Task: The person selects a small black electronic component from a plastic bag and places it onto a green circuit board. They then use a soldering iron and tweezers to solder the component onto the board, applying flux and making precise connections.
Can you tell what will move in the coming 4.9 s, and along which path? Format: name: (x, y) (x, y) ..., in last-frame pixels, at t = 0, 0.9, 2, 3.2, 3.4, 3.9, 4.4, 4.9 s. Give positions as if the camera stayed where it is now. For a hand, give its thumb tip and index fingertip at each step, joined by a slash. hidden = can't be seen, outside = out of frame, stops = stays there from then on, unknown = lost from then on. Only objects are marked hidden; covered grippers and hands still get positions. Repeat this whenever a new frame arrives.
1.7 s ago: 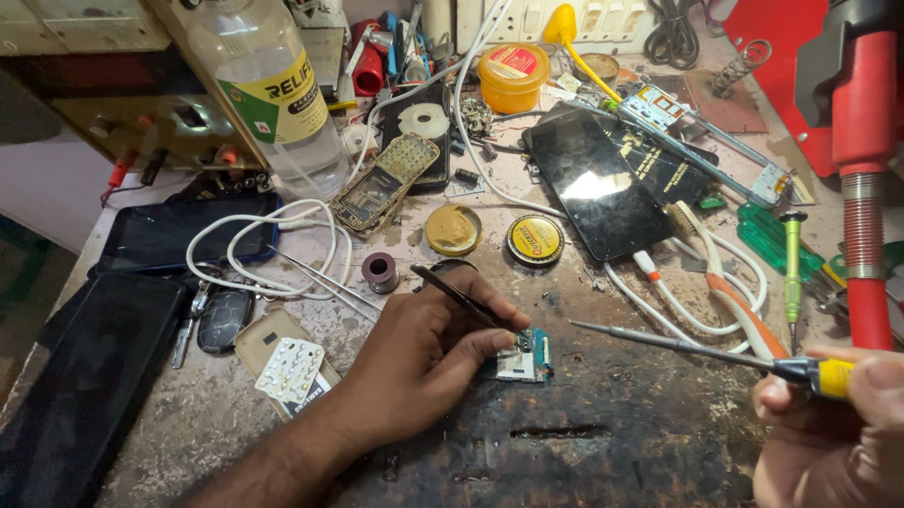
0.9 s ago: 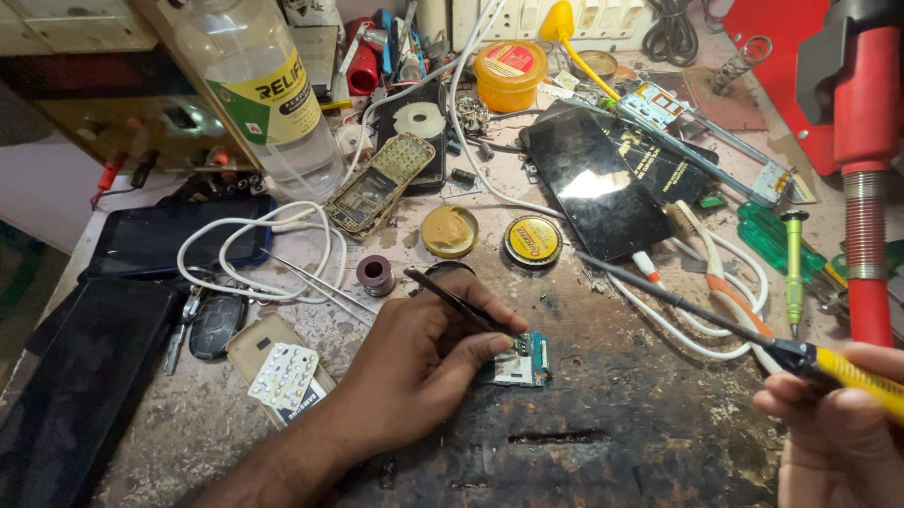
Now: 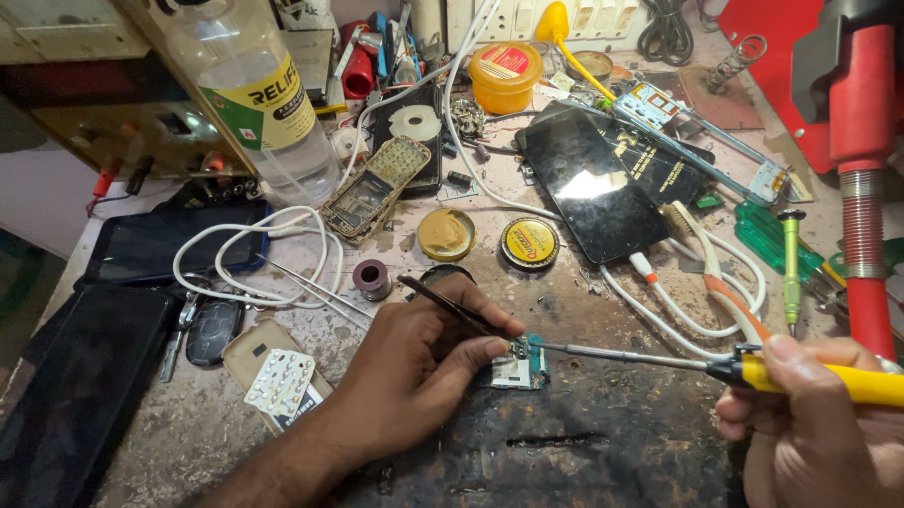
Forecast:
yellow-handled soldering iron: (742, 371) (748, 355) (737, 378) (733, 381) (733, 382) (729, 384) stops
right hand: (794, 349)/(787, 372) (802, 342)/(794, 347) (789, 350)/(787, 377) (789, 353)/(787, 380) (784, 353)/(785, 379) (780, 355)/(778, 377) (780, 356)/(778, 384) (777, 352)/(782, 366)

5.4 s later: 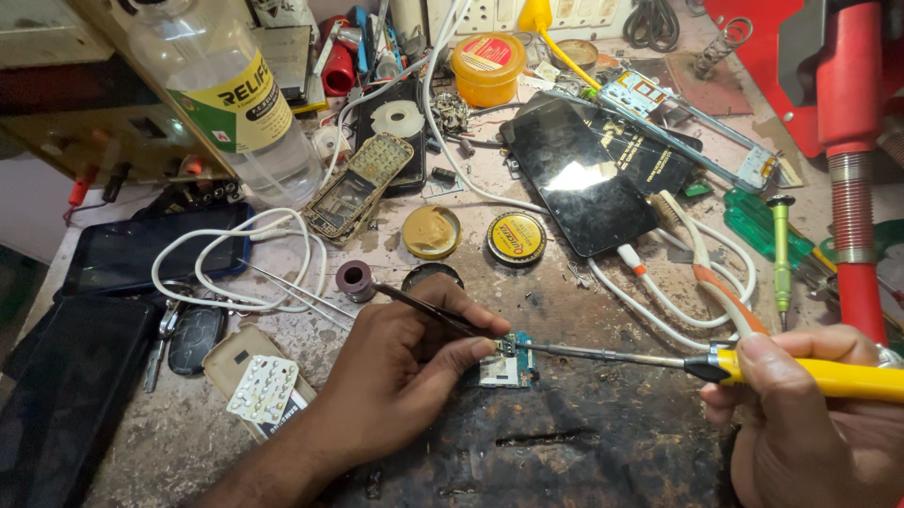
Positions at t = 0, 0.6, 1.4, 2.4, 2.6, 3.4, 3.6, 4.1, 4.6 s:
yellow-handled soldering iron: (719, 365) (718, 368) (719, 367) (720, 369) (720, 371) (736, 367) (758, 362) (796, 320) (889, 230)
black tweezers: (435, 312) (434, 313) (436, 314) (437, 312) (436, 312) (436, 311) (435, 306) (418, 271) (460, 239)
left hand: (481, 345)/(488, 335) (482, 346)/(489, 336) (483, 347)/(488, 335) (483, 344)/(492, 337) (484, 345)/(491, 336) (481, 346)/(485, 337) (491, 342)/(489, 323) (472, 292)/(468, 257) (501, 292)/(493, 225)
right hand: (765, 339)/(769, 356) (762, 340)/(766, 356) (766, 343)/(766, 355) (767, 345)/(767, 359) (765, 343)/(768, 356) (788, 339)/(777, 361) (816, 346)/(804, 366) (877, 340)/(855, 338) outside

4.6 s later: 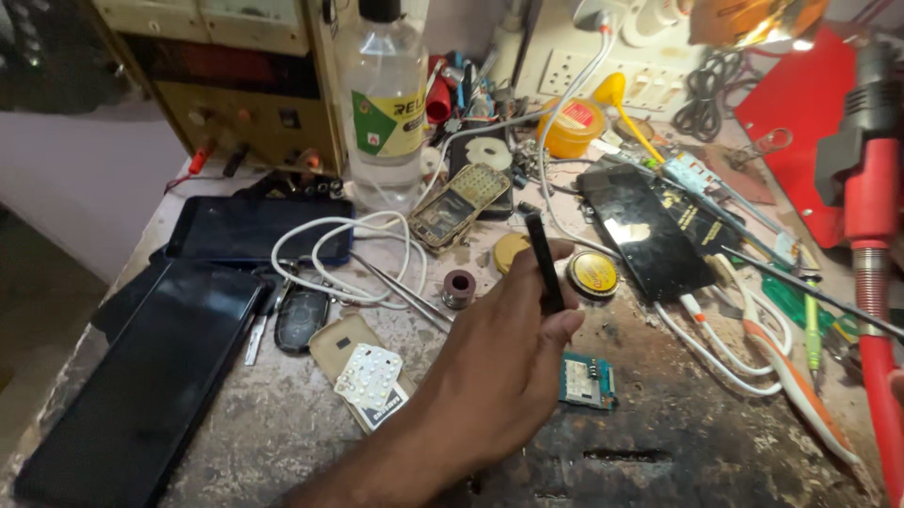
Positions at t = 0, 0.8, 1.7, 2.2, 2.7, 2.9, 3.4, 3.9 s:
yellow-handled soldering iron: (869, 317) (870, 117) (812, 151) stops
black tweezers: (545, 265) (660, 344) (629, 357) (669, 323) stops
green phone circuit board: (573, 380) (573, 380) (573, 380) (573, 380) (595, 369) (620, 340) (599, 375) (594, 377)
left hand: (564, 320)/(563, 258) (589, 345)/(604, 337) (525, 416)/(522, 328) (508, 311)/(493, 279) (539, 326)/(493, 241) (558, 335)/(523, 264) (600, 452)/(617, 363) (603, 456)/(618, 361)
right hand: outside (835, 115)/(863, 106) (631, 377)/(632, 356) (594, 413)/(607, 360) (591, 415)/(647, 345) (620, 402)/(685, 350) (635, 405)/(649, 375) (631, 413)/(643, 398)

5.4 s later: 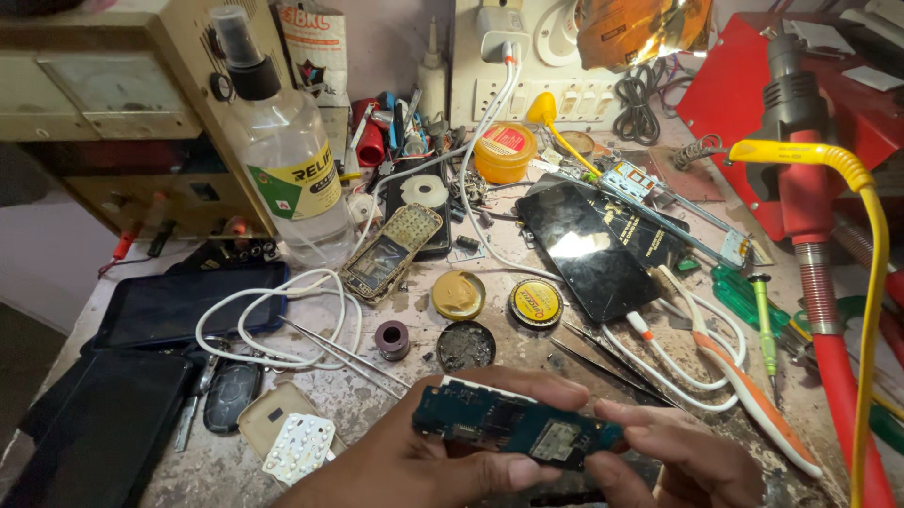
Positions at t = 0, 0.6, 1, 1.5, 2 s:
green phone circuit board: (516, 425) (512, 412) (527, 410) (605, 368) (588, 362)
beige phone front casing with keypad: (390, 253) (390, 253) (390, 253) (390, 253) (405, 243)
left hand: (534, 476)/(571, 405) (538, 471)/(561, 389) (557, 474)/(571, 401) (450, 287)/(414, 253) (420, 285)/(382, 232)
right hand: (602, 453)/(647, 426) (591, 438)/(603, 420) (568, 457)/(591, 407) (611, 444)/(620, 370) (596, 440)/(603, 370)

